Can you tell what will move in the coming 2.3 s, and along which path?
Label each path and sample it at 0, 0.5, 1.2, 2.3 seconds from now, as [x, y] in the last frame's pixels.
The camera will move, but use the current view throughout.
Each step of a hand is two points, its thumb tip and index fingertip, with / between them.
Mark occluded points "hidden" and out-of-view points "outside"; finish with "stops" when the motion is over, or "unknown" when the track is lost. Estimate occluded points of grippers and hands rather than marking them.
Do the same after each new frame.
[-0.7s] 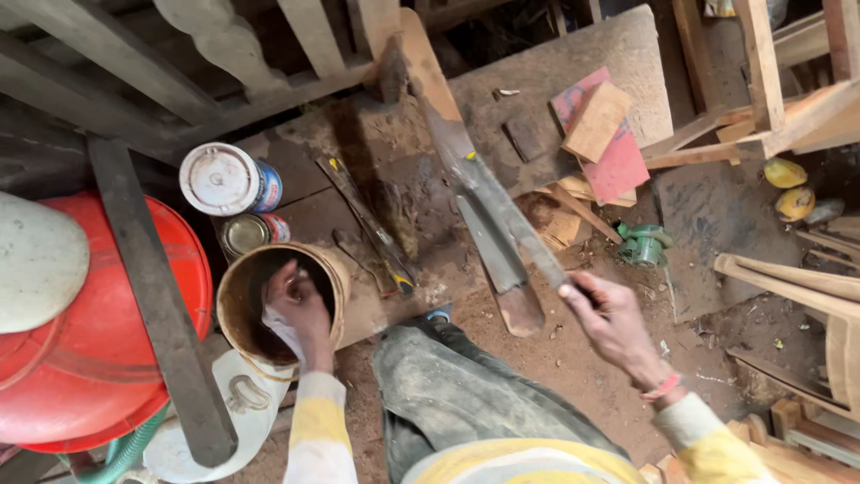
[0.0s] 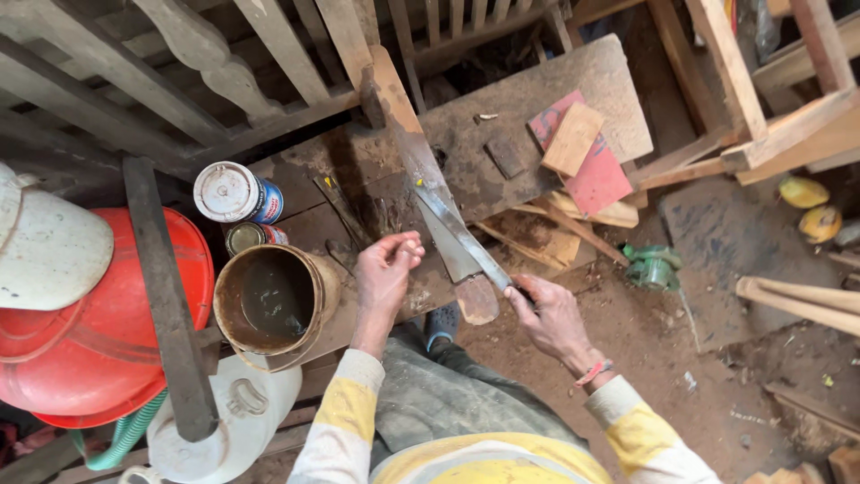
long steel blade with dark handle: [474, 249] [463, 243] [465, 235] [428, 156]
left hand: [415, 241]/[418, 232] [422, 202]/[432, 188] [431, 196]/[437, 189] [394, 111]/[399, 110]
right hand: [509, 293]/[513, 283] [493, 286]/[476, 242] [499, 287]/[480, 242] [460, 205]/[447, 167]

